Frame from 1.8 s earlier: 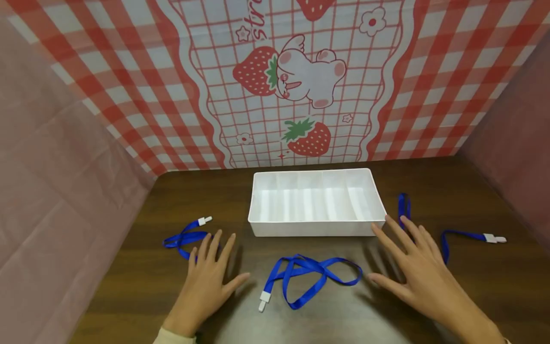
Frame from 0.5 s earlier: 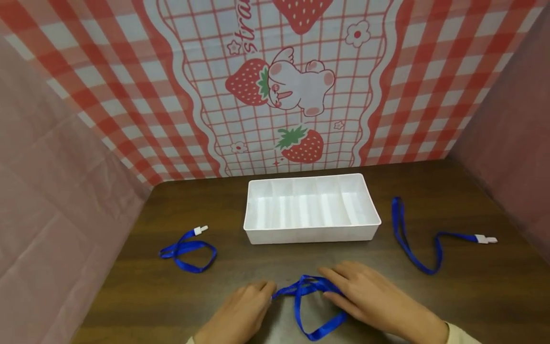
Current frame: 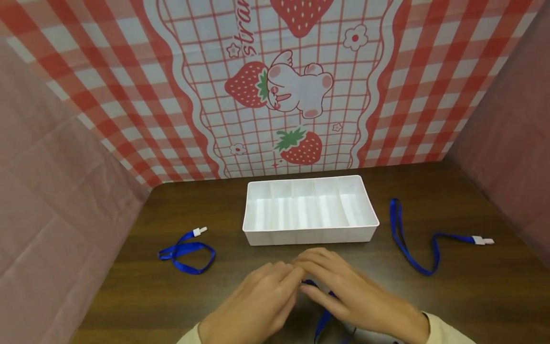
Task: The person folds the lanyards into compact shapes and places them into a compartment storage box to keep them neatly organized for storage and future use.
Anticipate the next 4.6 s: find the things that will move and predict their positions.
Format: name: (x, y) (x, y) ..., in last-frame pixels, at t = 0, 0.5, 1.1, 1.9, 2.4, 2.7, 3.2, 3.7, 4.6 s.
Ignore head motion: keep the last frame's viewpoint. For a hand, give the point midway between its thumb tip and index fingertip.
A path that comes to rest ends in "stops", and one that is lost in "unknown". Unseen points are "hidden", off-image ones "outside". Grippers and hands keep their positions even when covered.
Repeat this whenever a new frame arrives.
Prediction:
blue lanyard with white clip: (320, 306) (330, 308) (322, 286) (308, 275) (310, 275) (312, 270) (315, 272) (315, 274) (314, 283)
left hand: (304, 285) (310, 287) (308, 287) (292, 274) (290, 272) (302, 273) (303, 284) (303, 285) (273, 296)
right hand: (301, 278) (312, 290) (315, 291) (325, 285) (328, 281) (328, 277) (333, 275) (333, 279) (339, 290)

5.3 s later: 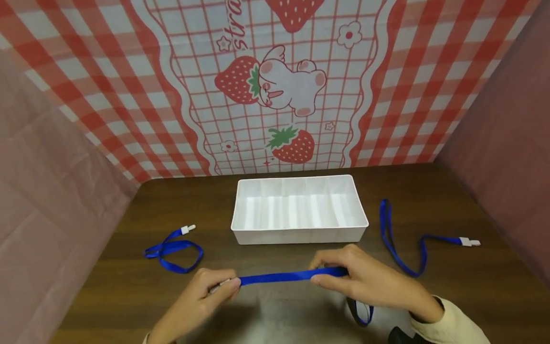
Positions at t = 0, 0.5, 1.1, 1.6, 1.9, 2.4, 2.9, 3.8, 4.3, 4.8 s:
blue lanyard with white clip: (297, 276) (295, 276) (322, 275) (332, 278) (326, 278) (284, 276) (283, 271) (293, 271) (298, 272) (301, 271)
left hand: (238, 289) (239, 286) (271, 297) (272, 296) (260, 285) (242, 275) (235, 273) (225, 269) stops
right hand: (318, 277) (322, 279) (270, 302) (276, 298) (284, 293) (309, 280) (327, 275) (371, 275) (381, 275) (393, 272)

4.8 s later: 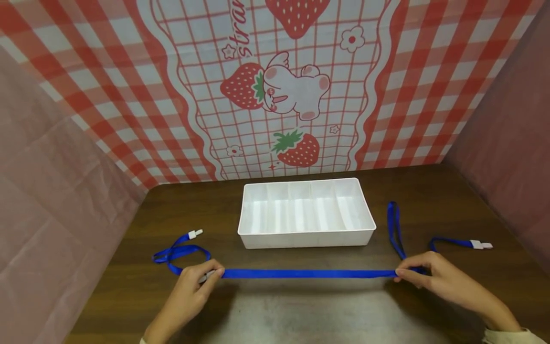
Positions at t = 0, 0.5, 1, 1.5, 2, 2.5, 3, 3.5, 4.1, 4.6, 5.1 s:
blue lanyard with white clip: (308, 274) (306, 279) (303, 276) (305, 277) (307, 296) (316, 319) (319, 311) (284, 261) (270, 266) (271, 270) (269, 272)
left hand: (230, 273) (214, 288) (208, 295) (202, 282) (223, 283) (273, 280) (283, 244) (250, 220) (206, 235) (204, 241) (199, 240)
right hand: (402, 275) (412, 271) (416, 261) (414, 260) (410, 271) (371, 272) (292, 272) (305, 282) (331, 295) (342, 286) (344, 296)

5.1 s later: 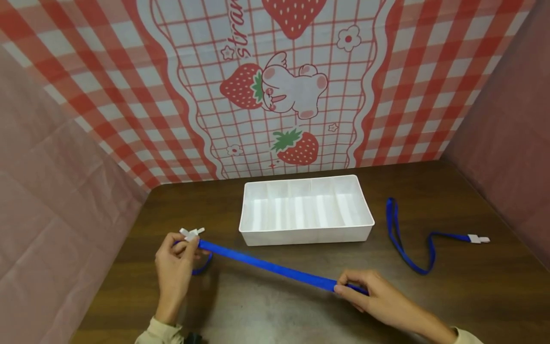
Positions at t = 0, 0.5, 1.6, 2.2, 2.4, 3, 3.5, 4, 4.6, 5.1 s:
blue lanyard with white clip: (270, 268) (271, 264) (280, 263) (276, 266) (275, 271) (284, 278) (297, 281) (301, 291) (305, 302) (311, 287)
left hand: (201, 238) (193, 238) (199, 239) (186, 247) (177, 257) (191, 262) (228, 270) (258, 278) (304, 283) (330, 271)
right hand: (343, 290) (364, 288) (383, 286) (385, 285) (387, 285) (389, 277) (393, 274) (385, 276) (355, 278) (337, 267)

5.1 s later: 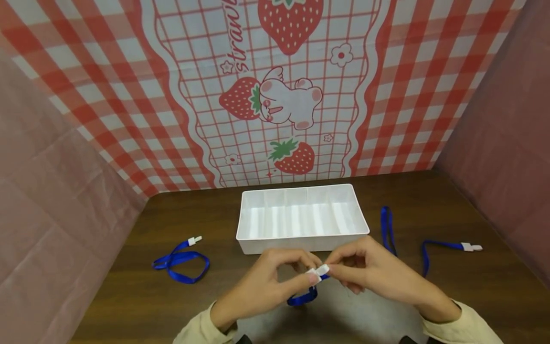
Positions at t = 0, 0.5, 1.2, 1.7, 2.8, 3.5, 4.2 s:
blue lanyard with white clip: (306, 291) (303, 286) (304, 278) (308, 268) (309, 264) (313, 254) (306, 264)
left hand: (324, 275) (321, 273) (321, 277) (317, 266) (315, 267) (298, 265) (263, 275)
right hand: (331, 272) (332, 269) (329, 270) (335, 265) (346, 253) (364, 240) (368, 254)

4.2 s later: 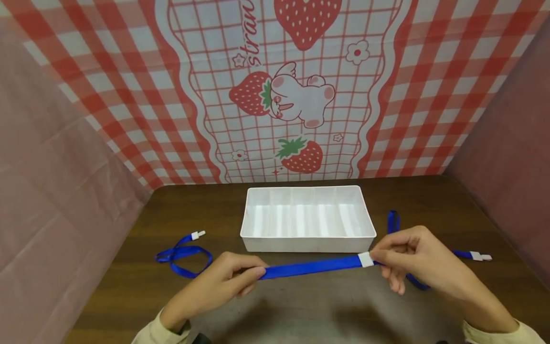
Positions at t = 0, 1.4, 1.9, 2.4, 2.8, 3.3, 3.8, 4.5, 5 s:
blue lanyard with white clip: (315, 267) (305, 297) (306, 294) (321, 287) (321, 286) (321, 282) (322, 270) (315, 281) (323, 259)
left hand: (269, 275) (255, 297) (281, 288) (323, 289) (333, 279) (336, 274) (345, 269) (338, 263) (336, 254)
right hand: (379, 259) (354, 284) (350, 282) (343, 282) (341, 282) (340, 280) (340, 273) (335, 272) (349, 254)

